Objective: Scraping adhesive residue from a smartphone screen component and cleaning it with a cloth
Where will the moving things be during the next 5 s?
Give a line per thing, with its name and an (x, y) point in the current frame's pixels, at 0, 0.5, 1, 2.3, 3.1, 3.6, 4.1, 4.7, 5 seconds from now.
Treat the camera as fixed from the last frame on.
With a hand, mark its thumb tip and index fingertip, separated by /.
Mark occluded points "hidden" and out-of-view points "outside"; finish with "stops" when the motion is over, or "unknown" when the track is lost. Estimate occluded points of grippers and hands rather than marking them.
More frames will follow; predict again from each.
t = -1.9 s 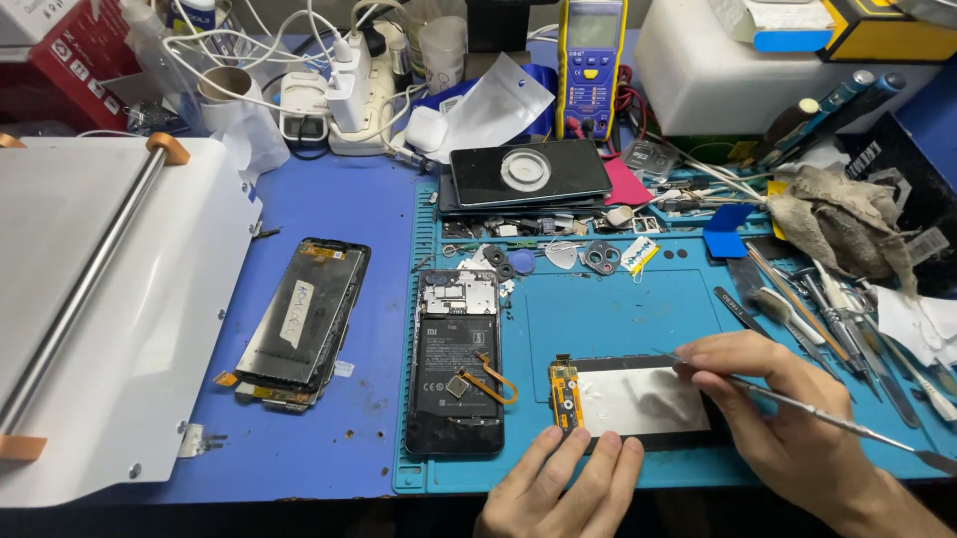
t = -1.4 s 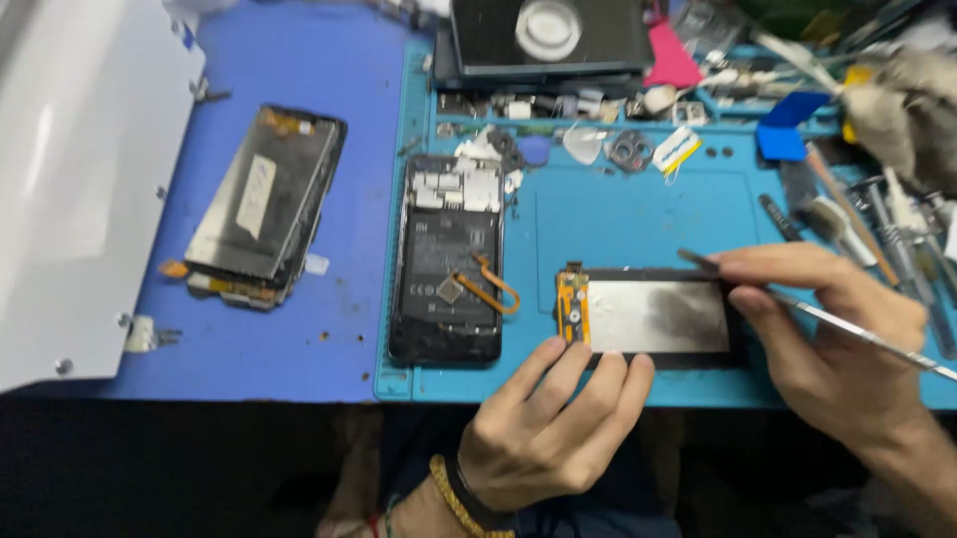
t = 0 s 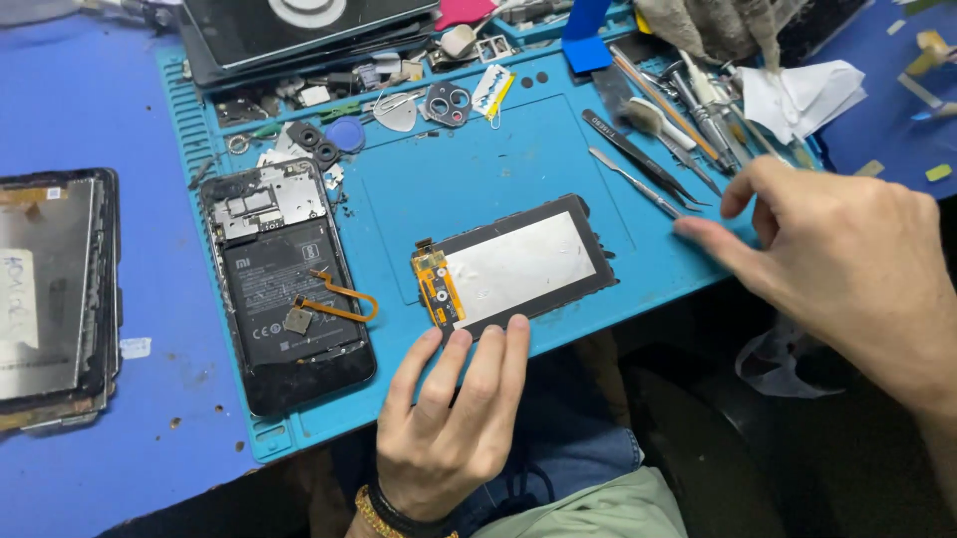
black tweezers: (643, 158) (699, 126) (555, 187) (498, 259) (523, 240) (532, 243) (559, 218) (560, 256) (584, 257)
left hand: (504, 357)/(523, 323) (502, 364)/(516, 334) (462, 332)/(470, 279) unknown
right hand: (689, 222)/(749, 224) (706, 138)/(677, 87) (530, 208)/(547, 174) (486, 284)/(486, 279) (492, 265)/(479, 231) (474, 246)/(458, 232) (486, 244)/(492, 218) (503, 250)/(507, 268) (528, 252)/(513, 227)

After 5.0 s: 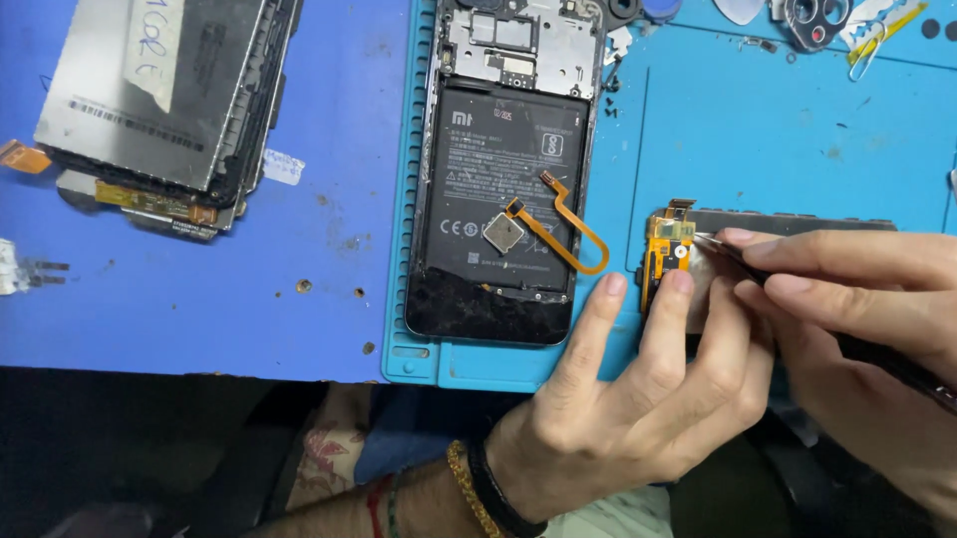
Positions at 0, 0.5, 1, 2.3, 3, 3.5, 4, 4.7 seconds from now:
black tweezers: (845, 336) (842, 343) (852, 366) (862, 222) (890, 152) outside outside outside
small piece of translucent yellowish tape: (679, 230) (679, 230) (679, 230) (686, 213) (709, 155) (903, 223) outside hidden
left hand: (749, 352)/(755, 310) (746, 361)/(753, 319) (745, 374)/(762, 314) (717, 370)/(742, 329) (723, 382)/(750, 336) (793, 410)/(807, 338) outside outside
right hand: (761, 288)/(755, 246) (758, 288)/(748, 285) (784, 338)/(760, 302) (764, 194)/(753, 205) (826, 146)/(840, 141) outside outside outside

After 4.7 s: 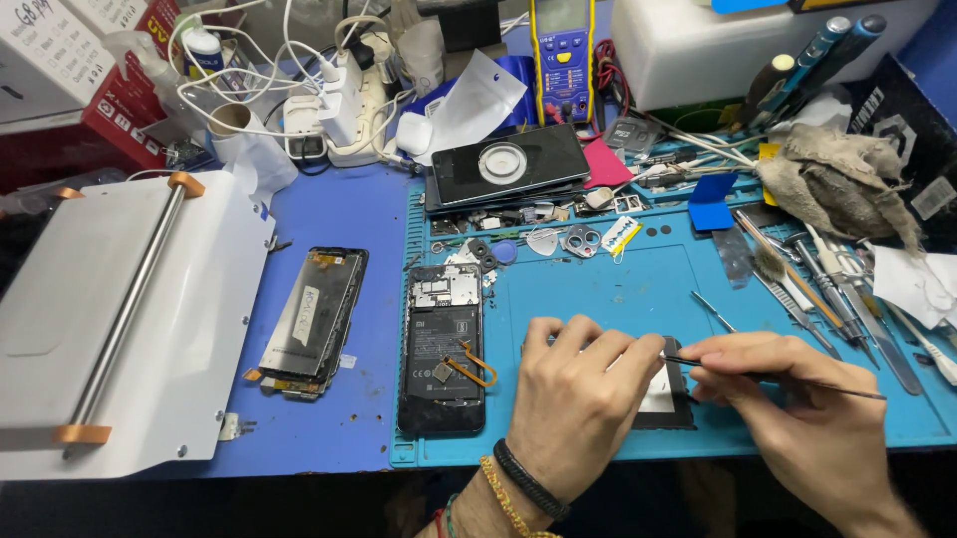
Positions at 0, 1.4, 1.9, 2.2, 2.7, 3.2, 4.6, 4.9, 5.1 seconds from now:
black tweezers: (778, 377) (806, 354) (805, 354) (801, 360) (823, 344) (832, 316) hidden (799, 319) (799, 319)
left hand: (657, 348)/(654, 347) (407, 498)/(452, 490) unknown
right hand: (703, 375)/(703, 372) (719, 362)/(724, 358) (719, 363)/(724, 352) (714, 364)/(720, 353) (747, 345)/(741, 335) (792, 322)/(774, 313) unknown

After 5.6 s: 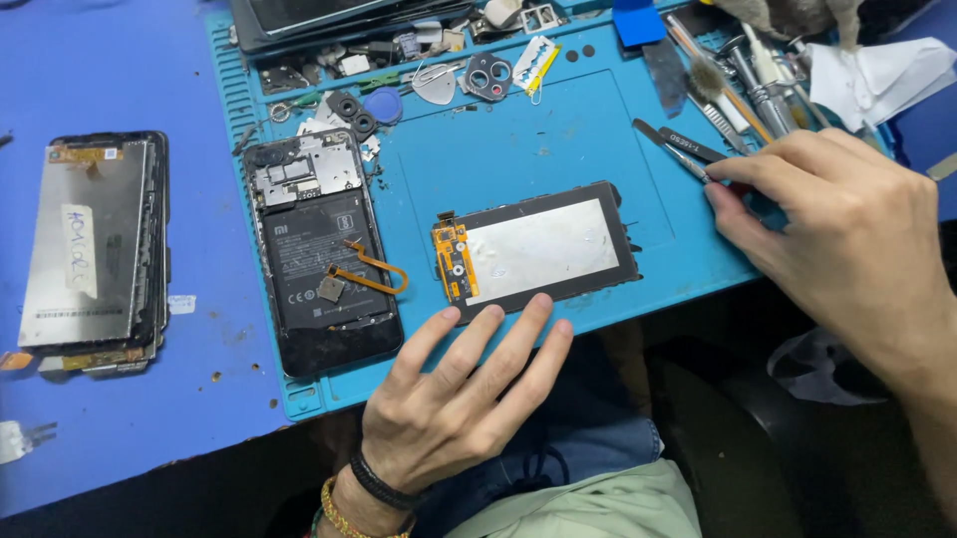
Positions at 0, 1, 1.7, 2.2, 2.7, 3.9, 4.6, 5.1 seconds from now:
frayed grey cloth: (792, 15) hidden (618, 463) (572, 439) (541, 423) (591, 433) (581, 452) (557, 443)
left hand: (547, 363)/(564, 329) (541, 379)/(575, 332) (617, 498)/(627, 426) unknown
right hand: (715, 176)/(722, 172) outside (672, 505)/(664, 480) unknown

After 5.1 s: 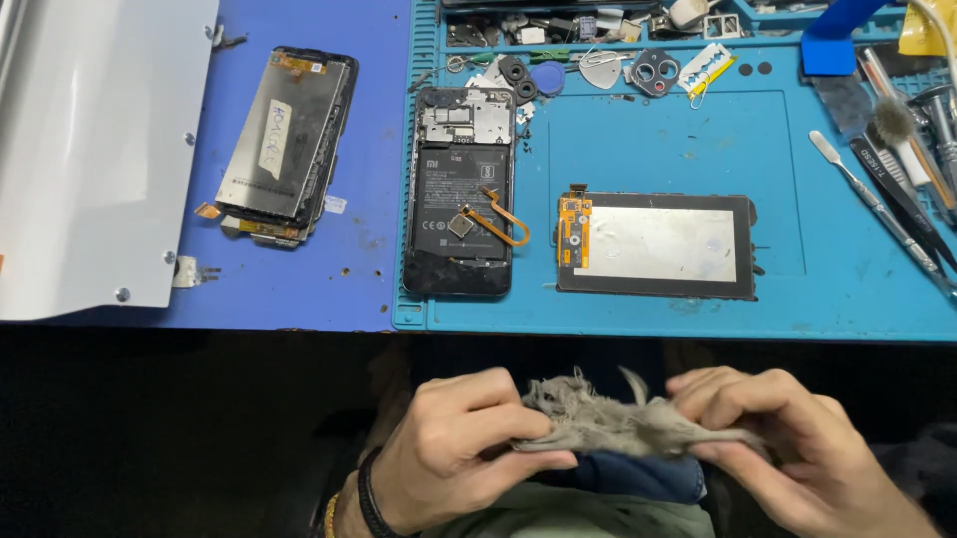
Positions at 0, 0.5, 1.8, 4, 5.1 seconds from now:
frayed grey cloth: (628, 423) (601, 429) (627, 475) (562, 389) (533, 394)
left hand: (568, 457)/(545, 433) (509, 457)/(491, 428) (497, 440)/(485, 436) (556, 404)/(584, 364) (503, 383)/(512, 359)
right hand: (717, 441)/(703, 431) (715, 413)/(713, 410) outside (617, 369)/(628, 316) (595, 388)/(566, 384)

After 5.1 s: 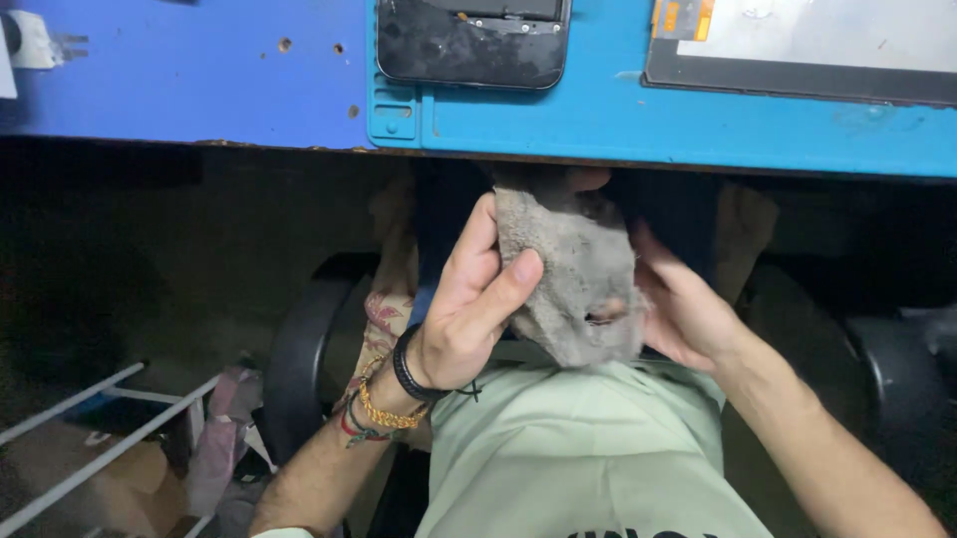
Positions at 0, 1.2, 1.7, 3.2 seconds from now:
frayed grey cloth: (571, 276) (599, 249) (633, 253) (641, 290)
left hand: (529, 260)/(544, 224) (511, 272)/(467, 251) (519, 248)/(535, 242) (606, 227)/(589, 237)
right hand: (641, 259)/(601, 251) (644, 270)/(663, 239) (685, 271)/(750, 231) (615, 325)/(635, 296)

